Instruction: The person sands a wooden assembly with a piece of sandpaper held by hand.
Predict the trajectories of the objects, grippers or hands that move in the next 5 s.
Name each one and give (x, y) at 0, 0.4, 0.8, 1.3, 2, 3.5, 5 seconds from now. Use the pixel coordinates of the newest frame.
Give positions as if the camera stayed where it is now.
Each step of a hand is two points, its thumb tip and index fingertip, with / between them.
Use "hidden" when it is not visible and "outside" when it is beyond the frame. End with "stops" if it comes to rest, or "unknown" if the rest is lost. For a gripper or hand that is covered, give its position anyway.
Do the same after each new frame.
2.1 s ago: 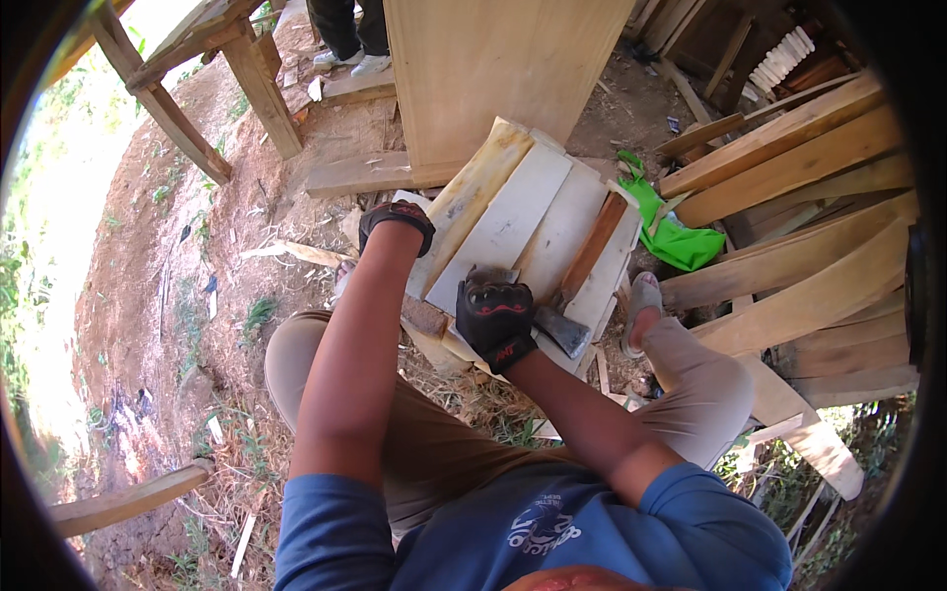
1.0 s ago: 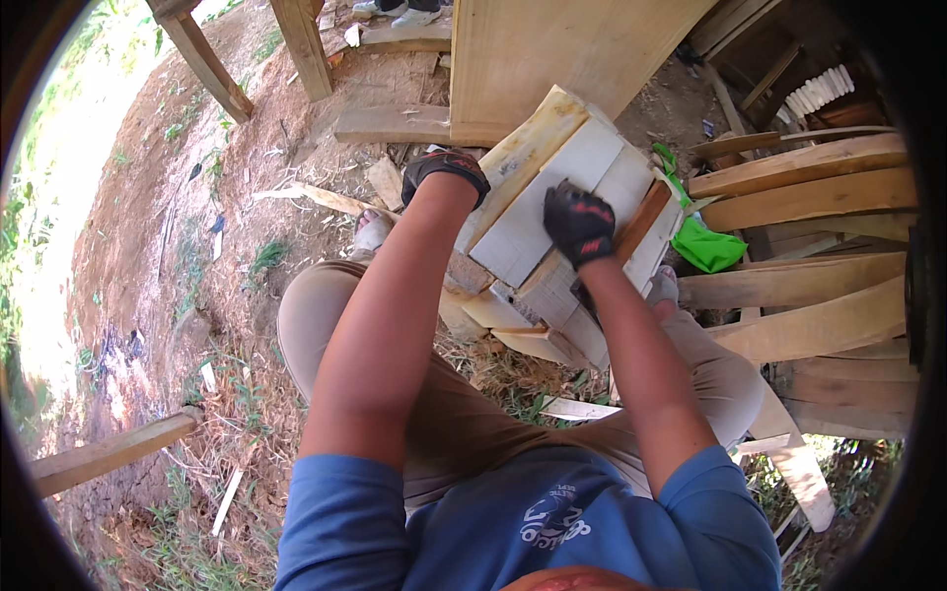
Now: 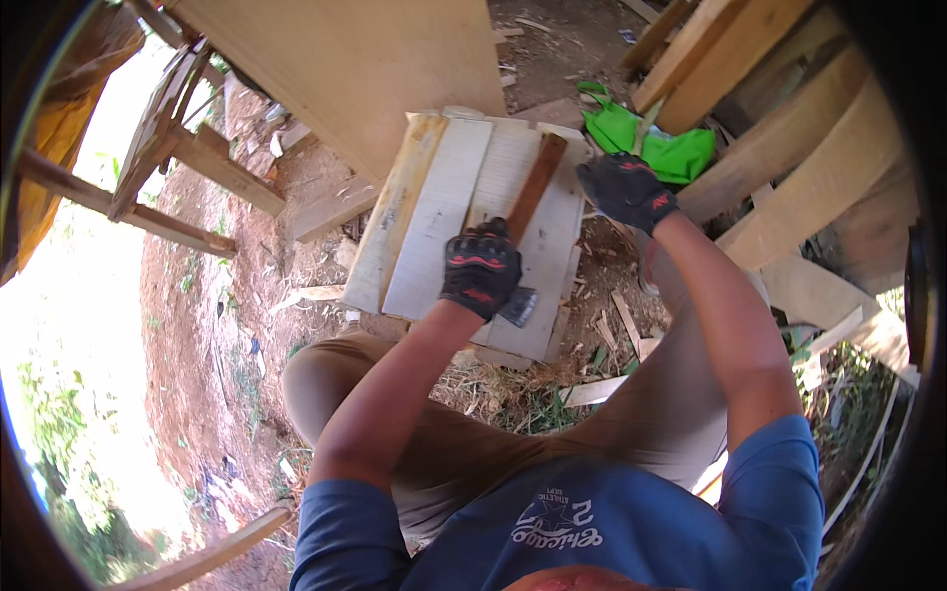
hatchet with brown wooden handle: (516, 225) (402, 200) (401, 210) (403, 208) (408, 202) (401, 211) (401, 209)
small grey piece of sandpaper: (556, 193) (593, 193) (495, 281) (475, 302) (529, 175) (460, 292) (465, 303)
left hand: (516, 254)/(498, 236) (409, 216)/(388, 207) (415, 221)/(390, 210) (419, 220)/(396, 207) (421, 220)/(397, 204) (412, 239)/(388, 217) (409, 240)/(384, 215)
right hand: (581, 180)/(590, 185) (595, 213)/(590, 200) (511, 306)/(515, 304) (495, 319)/(490, 314) (525, 198)/(525, 193) (463, 316)/(458, 311) (475, 305)/(471, 299)

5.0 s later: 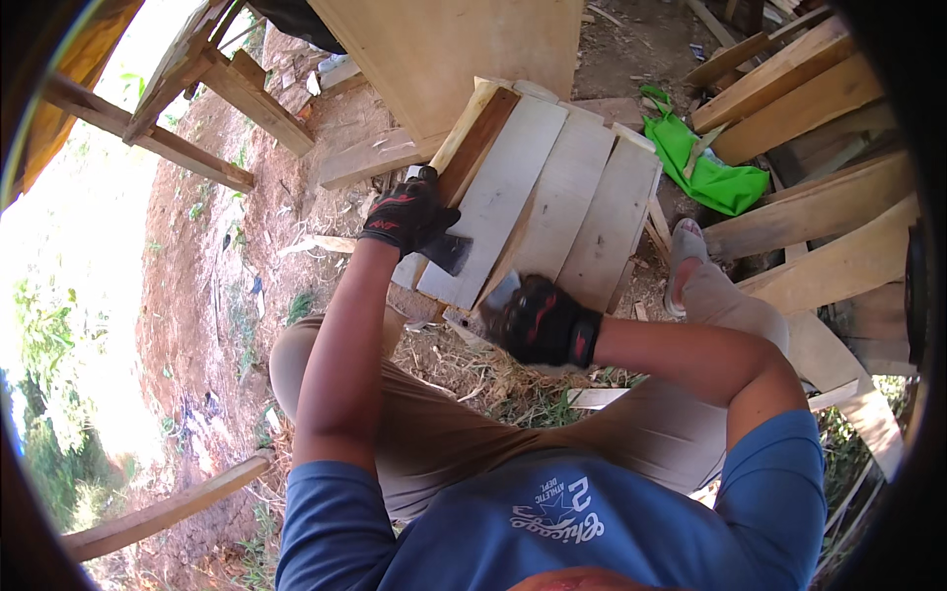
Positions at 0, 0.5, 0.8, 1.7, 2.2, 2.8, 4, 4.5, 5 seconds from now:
small grey piece of sandpaper: (502, 293) (528, 238) (504, 290) (546, 209) (564, 183) (483, 296) (494, 294) (548, 190) (584, 167)
left hand: (454, 214)/(429, 182) (450, 216)/(425, 182) (457, 212)/(429, 179) (456, 206)/(425, 183) (460, 206)/(430, 182) (459, 207)/(426, 183) (463, 200)/(429, 179) (459, 204)/(425, 181) (464, 198)/(430, 176)
right hand: (512, 297)/(509, 290) (529, 273)/(525, 264) (516, 310)/(513, 300) (542, 245)/(541, 233) (552, 209)/(555, 210) (497, 321)/(497, 315) (509, 298)/(508, 294) (538, 221)/(540, 216) (567, 187)/(572, 188)

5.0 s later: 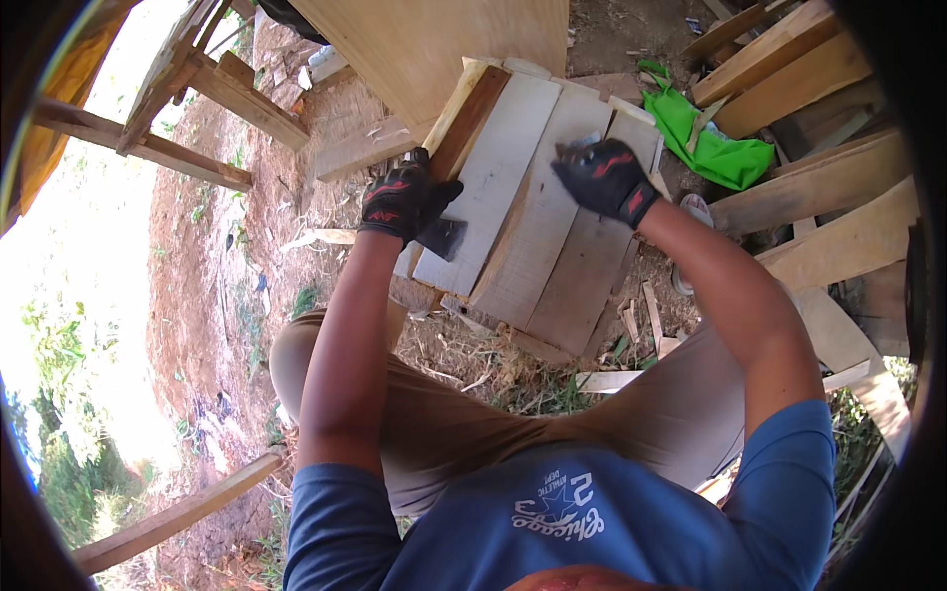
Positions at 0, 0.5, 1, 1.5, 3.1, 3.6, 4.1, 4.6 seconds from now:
small grey piece of sandpaper: (579, 146) (565, 172) (524, 232) (505, 271) (572, 168) (572, 174) (508, 240) (560, 189)
right hand: (561, 168)/(567, 169) (555, 195)/(554, 190) (522, 266)/(526, 257) (527, 289)/(525, 283) (558, 193)/(561, 194) (550, 218)/(554, 218) (512, 280)/(516, 267) (542, 224)/(556, 221)

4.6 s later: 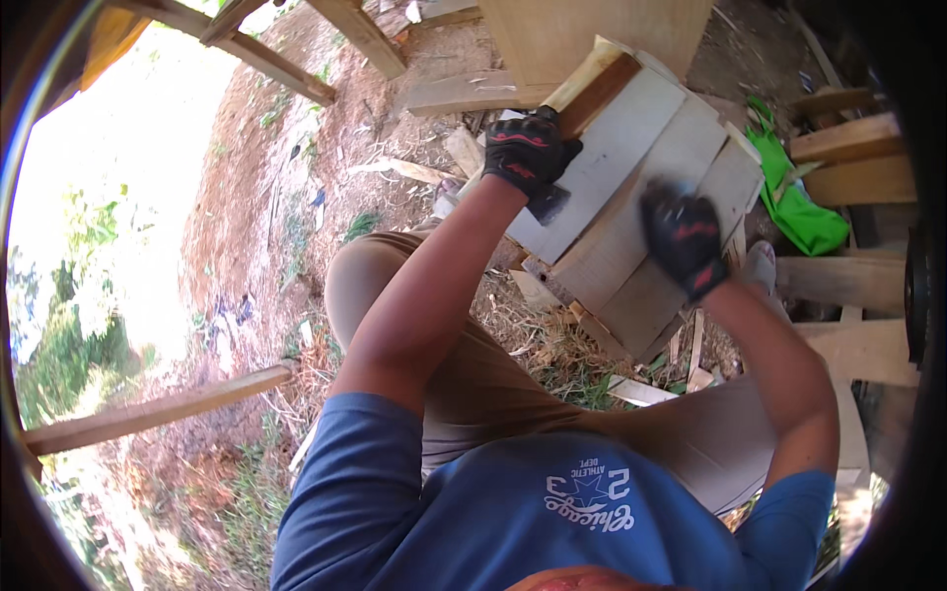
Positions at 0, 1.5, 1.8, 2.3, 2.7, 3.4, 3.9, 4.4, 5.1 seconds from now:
hatchet with brown wooden handle: (561, 127) (562, 128) (565, 127) (567, 125) (565, 125) (551, 121) (542, 116) stops
small grey piece of sandpaper: (666, 189) (587, 263) (672, 184) (623, 194) (630, 162) (599, 199) (714, 155) (726, 152) (640, 214)
left hand: (579, 146)/(549, 123) (573, 145)/(541, 117) (578, 143)/(542, 117) (575, 141)/(546, 118) (579, 140)/(544, 119) (561, 141)/(537, 117) (548, 137)/(525, 110) (548, 135)/(521, 107) (550, 138)/(524, 114)
right hand: (640, 217)/(652, 219) (602, 273)/(600, 263) (646, 208)/(648, 204) (609, 228)/(606, 214) (606, 189)/(611, 190) (606, 226)/(608, 224) (707, 165)/(707, 151) (722, 167)/(726, 169) (639, 240)/(634, 231)

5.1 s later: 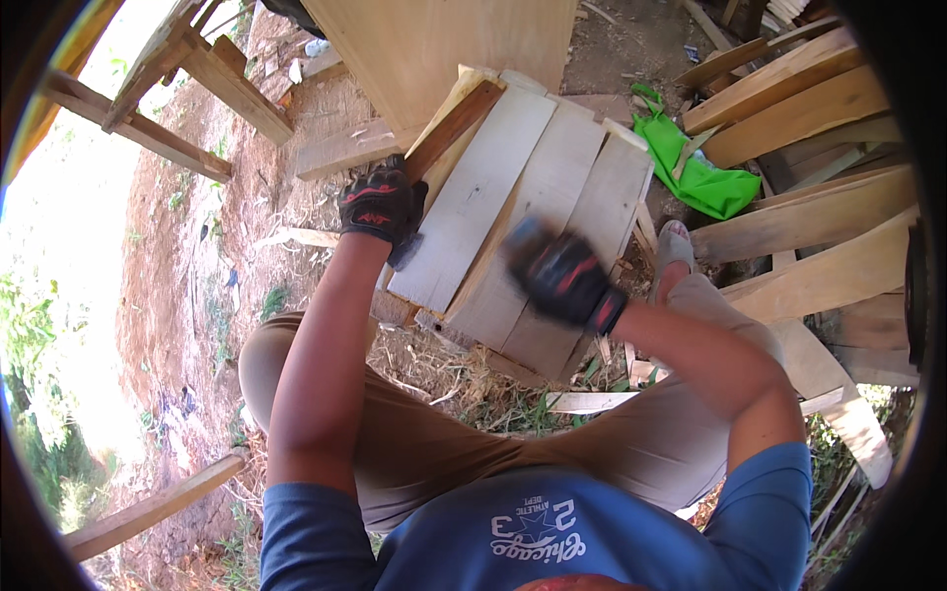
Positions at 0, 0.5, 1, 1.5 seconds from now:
small grey piece of sandpaper: (525, 239) (527, 242) (492, 311) (504, 295)
right hand: (530, 265)/(523, 258) (533, 263)/(533, 259) (517, 315)/(505, 307) (525, 306)/(520, 297)

